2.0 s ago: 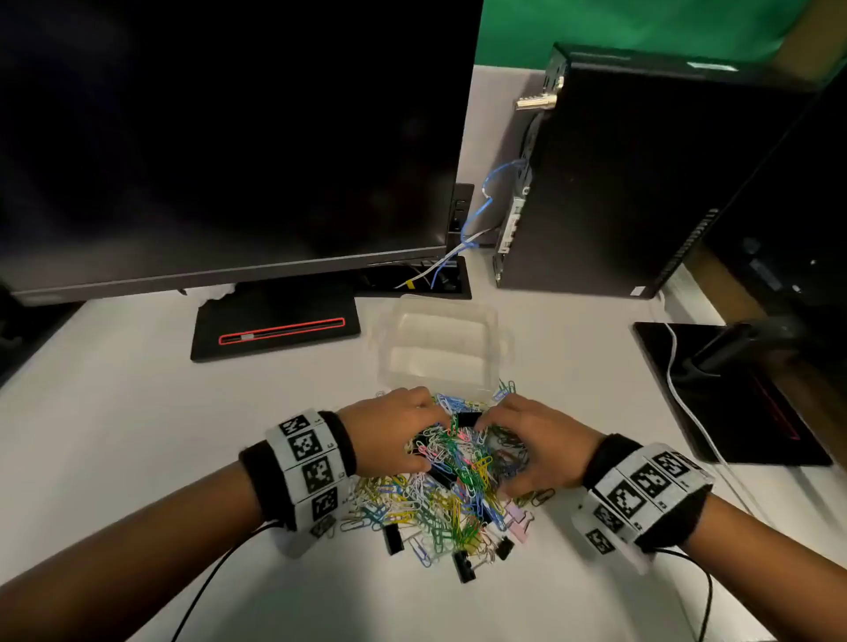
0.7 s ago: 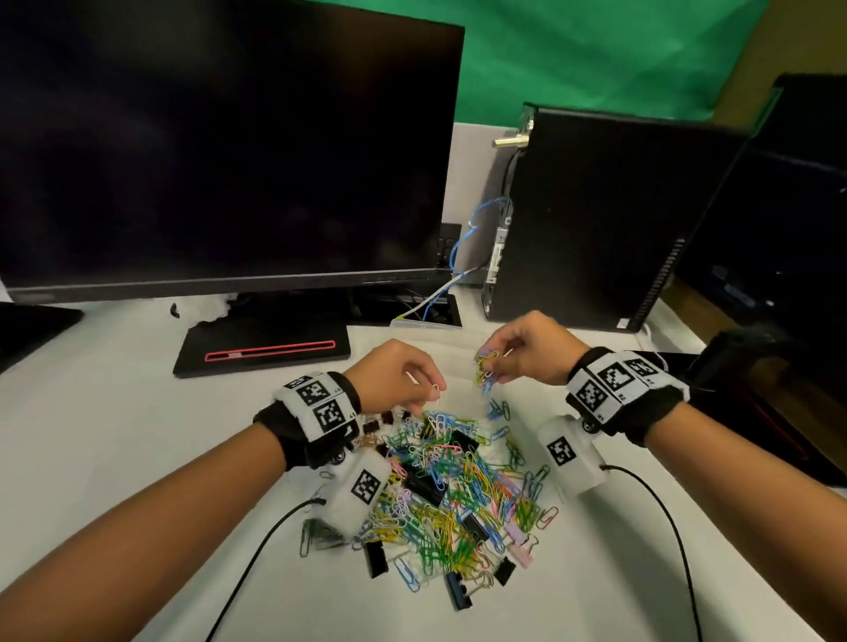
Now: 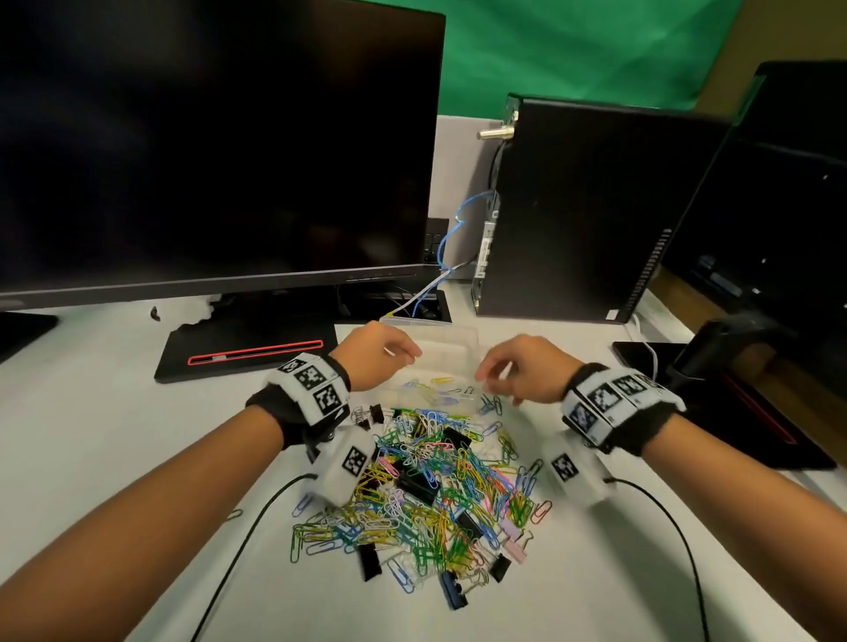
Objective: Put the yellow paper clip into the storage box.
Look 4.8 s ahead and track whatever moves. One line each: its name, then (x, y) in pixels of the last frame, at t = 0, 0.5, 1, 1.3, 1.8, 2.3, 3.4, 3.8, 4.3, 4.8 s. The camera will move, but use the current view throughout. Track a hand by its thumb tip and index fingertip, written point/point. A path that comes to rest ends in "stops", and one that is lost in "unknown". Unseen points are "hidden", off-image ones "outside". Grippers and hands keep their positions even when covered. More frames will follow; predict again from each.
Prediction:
bunch of yellow paper clips: hidden hidden (478, 441) (473, 420) (444, 346) (425, 386) hidden hidden hidden hidden
bunch of colored paper clips: hidden hidden hidden hidden hidden hidden (384, 503) (367, 467) (391, 364) (407, 370)
yellow paper clip: hidden hidden hidden hidden hidden hidden hidden (463, 459) (457, 448) (458, 358)
left hand: (407, 354)/(420, 355) (455, 482)/(460, 429) (421, 431)/(433, 430) (412, 386)/(423, 389) (387, 346)/(411, 348) (358, 482)/(372, 459) (385, 520)/(396, 500) (379, 469)/(382, 473) (386, 353)/(401, 357) (391, 346)/(414, 350)
right hand: (483, 386)/(477, 381) (470, 507)/(472, 449) (477, 460)/(471, 441) (480, 422)/(472, 426) (447, 340)/(435, 339) (455, 360)/(428, 365) (454, 531)/(443, 487) (454, 484)/(446, 465) (448, 464)/(443, 458) (449, 370)/(446, 364)

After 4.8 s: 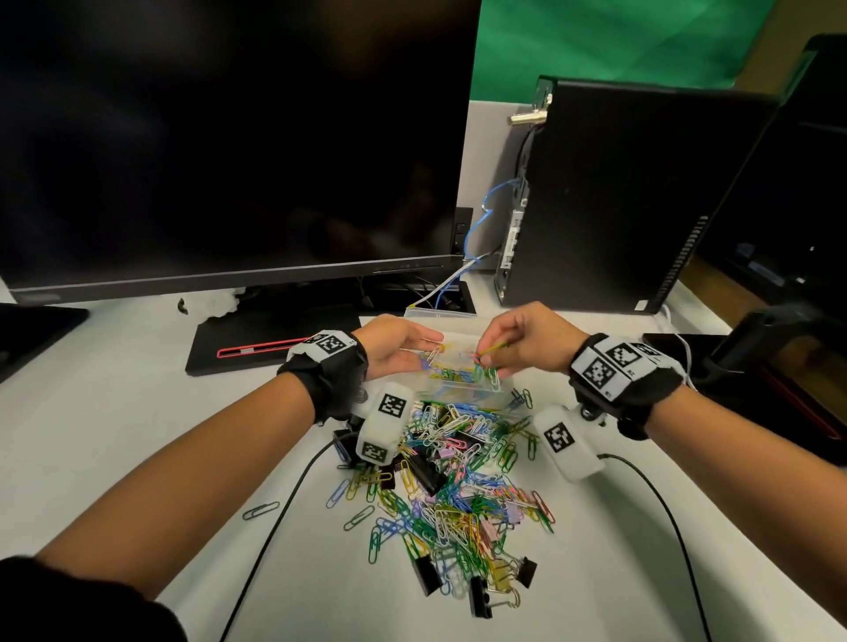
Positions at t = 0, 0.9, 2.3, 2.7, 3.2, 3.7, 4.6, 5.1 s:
bunch of colored paper clips: hidden (466, 412) (466, 387) (429, 351) (450, 373) hidden hidden hidden
bunch of green and yellow paper clips: hidden (514, 420) (514, 386) (480, 353) (481, 377) hidden hidden hidden
bunch of colored paper clips: hidden hidden hidden hidden hidden hidden (468, 432) (443, 355)
bunch of colored paper clips: hidden hidden hidden hidden hidden hidden (506, 428) (491, 351)
left hand: (421, 339)/(443, 342) (455, 412)/(471, 406) (457, 388)/(453, 398) (422, 347)/(441, 344) (428, 341)/(442, 333) (462, 445)/(470, 416) (466, 442)/(468, 422) (439, 357)/(450, 354)
right hand: (482, 363)/(479, 357) (519, 422)/(504, 417) (511, 384)/(505, 376) (479, 343)/(475, 339) (526, 345)/(516, 352) (531, 444)/(506, 415) (500, 446)/(494, 437) (488, 351)/(480, 347)

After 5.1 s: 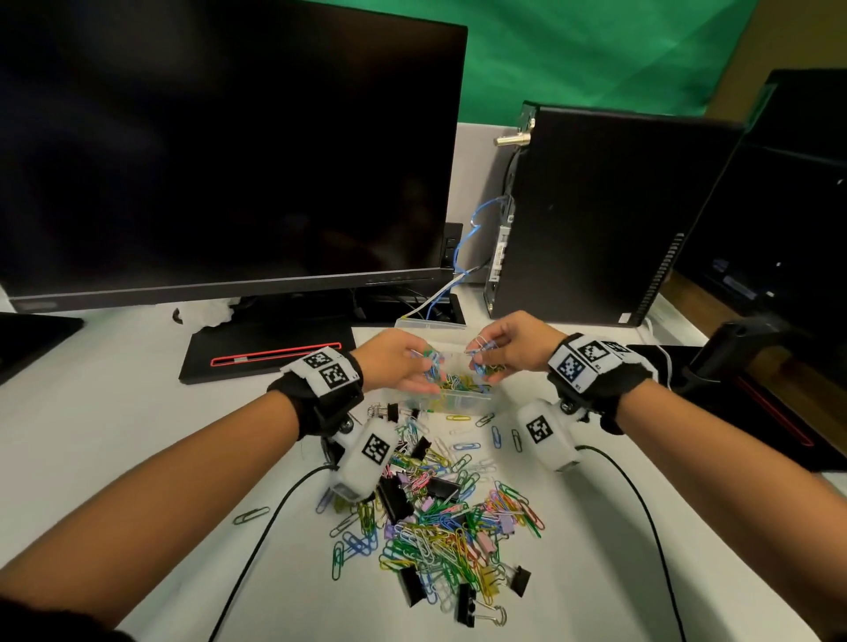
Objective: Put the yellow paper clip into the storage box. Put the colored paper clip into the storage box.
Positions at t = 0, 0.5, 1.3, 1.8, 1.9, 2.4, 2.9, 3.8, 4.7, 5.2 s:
large black binder clip: (393, 499) (393, 499) (394, 485) (392, 481) (389, 470) (339, 432) (306, 421) (300, 427) stops
black binder clip: (442, 488) (442, 488) (440, 488) (453, 487) (459, 488) (473, 485) (517, 442) hidden (528, 453) (528, 453)
bunch of colored paper clips: (479, 360) (458, 380) hidden hidden hidden hidden hidden hidden hidden hidden
left hand: (428, 365)/(439, 363) (404, 358)/(428, 354) (418, 517)/(408, 467) (412, 502)/(416, 454) (407, 499)/(416, 449) (359, 445)/(359, 415) (328, 428)/(323, 413) (429, 503)/(435, 489) (403, 435)/(408, 441) (317, 396)/(321, 397)
right hand: (476, 360)/(468, 357) (469, 358)/(447, 352) (458, 494)/(425, 475) (464, 489)/(449, 474) (470, 486)/(453, 471) (479, 506)/(457, 481) (507, 426)/(503, 431) (446, 476)/(439, 458) (527, 450)/(522, 453) (481, 496)/(444, 421)

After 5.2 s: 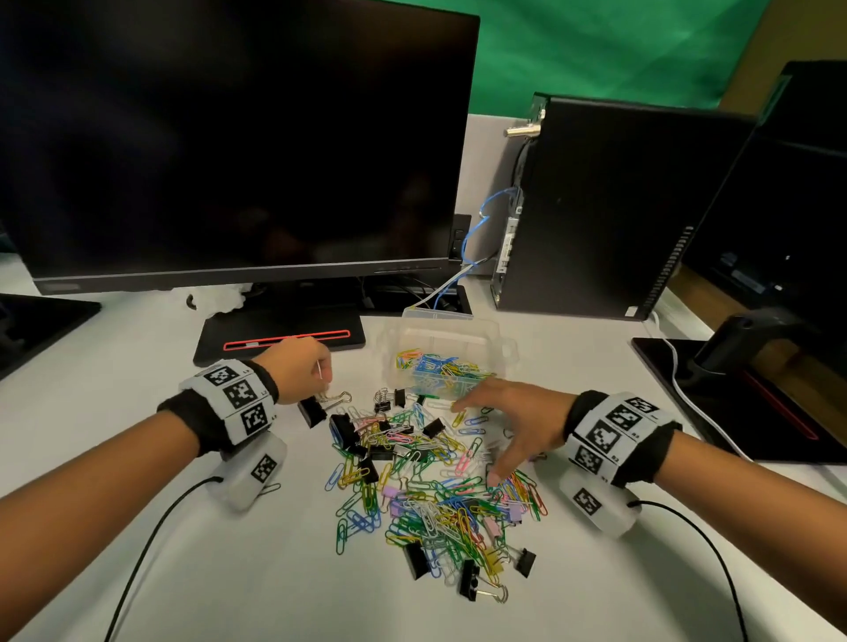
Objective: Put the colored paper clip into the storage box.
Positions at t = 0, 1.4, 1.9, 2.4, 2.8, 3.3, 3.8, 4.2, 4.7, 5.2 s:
bunch of pink and yellow paper clips: hidden (447, 473) (430, 408) (419, 332) (418, 339) (435, 360) hidden hidden hidden hidden
bunch of green paper clips: hidden (479, 469) (492, 391) (465, 357) (460, 361) (458, 364) hidden hidden hidden hidden
left hand: (326, 381)/(330, 381) (457, 495)/(449, 467) (428, 412)/(435, 414) (418, 340)/(427, 339) (415, 345)/(429, 339) (424, 347)/(437, 346) (419, 351)/(436, 346) (433, 402)/(445, 399) (469, 490)/(482, 469) (469, 476)/(476, 455)
right hand: (485, 479)/(450, 407) (477, 489)/(471, 469) (486, 408)/(479, 404) (478, 355)/(453, 359) (490, 347)/(466, 360) (498, 367)/(470, 378) (491, 368)/(467, 379) (506, 398)/(490, 396) (509, 545)/(509, 519) (512, 515)/(506, 506)

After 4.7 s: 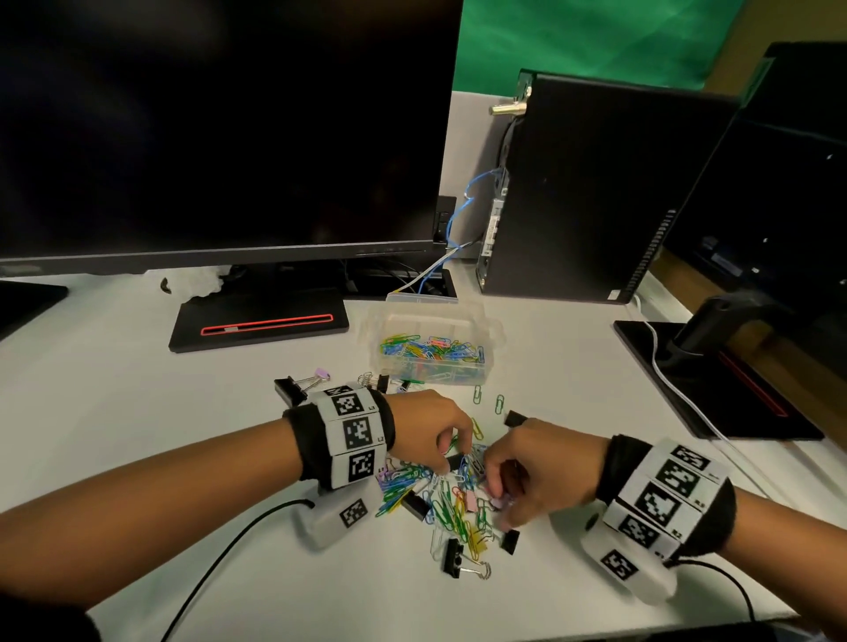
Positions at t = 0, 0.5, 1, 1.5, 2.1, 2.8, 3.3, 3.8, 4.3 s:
small black binder clip: (455, 461) (448, 447) (453, 454) (459, 461) (358, 392) hidden hidden hidden hidden
bunch of colored paper clips: hidden hidden hidden hidden (453, 446) (473, 438) (466, 347) (446, 346) (448, 351)
bunch of colored paper clips: hidden hidden hidden hidden hidden (417, 470) (409, 405) (410, 331) (419, 350)
left hand: (453, 471)/(467, 450) (453, 457)/(460, 437) (487, 498)/(455, 480) (466, 481)/(453, 469) (366, 410)/(362, 385) (419, 480)/(432, 461) (412, 392)/(424, 393) (405, 323)/(421, 318) (418, 335)/(432, 328)
right hand: (493, 523)/(493, 499) (496, 494)/(489, 486) (561, 465)/(556, 457) (514, 502)/(474, 432) (458, 485)/(433, 447) (469, 450)/(463, 446) (458, 343)/(457, 340) (469, 334)/(442, 340) (490, 418)/(461, 410)

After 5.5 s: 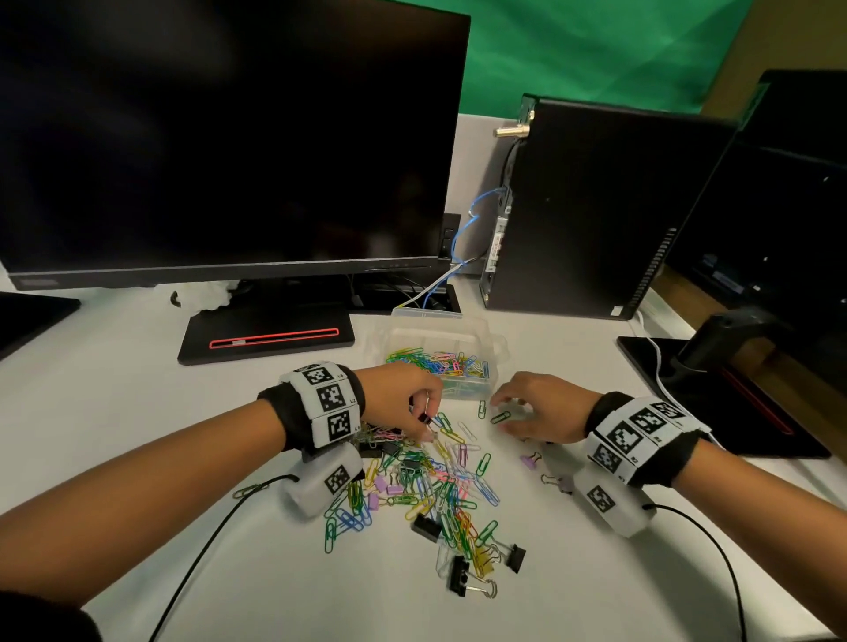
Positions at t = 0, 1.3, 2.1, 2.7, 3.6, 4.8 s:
few colored paper clips: hidden (462, 491) (502, 405) (472, 364) (458, 366) hidden
bunch of green and yellow paper clips: hidden hidden (461, 524) (439, 499) (418, 365) (414, 362)
left hand: (436, 434)/(433, 414) (412, 513)/(447, 466) (445, 528)/(517, 522) (430, 483)/(454, 492) (415, 363)/(429, 368) (377, 390)/(397, 394)
right hand: (500, 425)/(490, 405) (465, 507)/(448, 493) (498, 432)/(492, 427) (472, 374)/(469, 370) (477, 360)/(464, 368) (431, 430)/(402, 405)

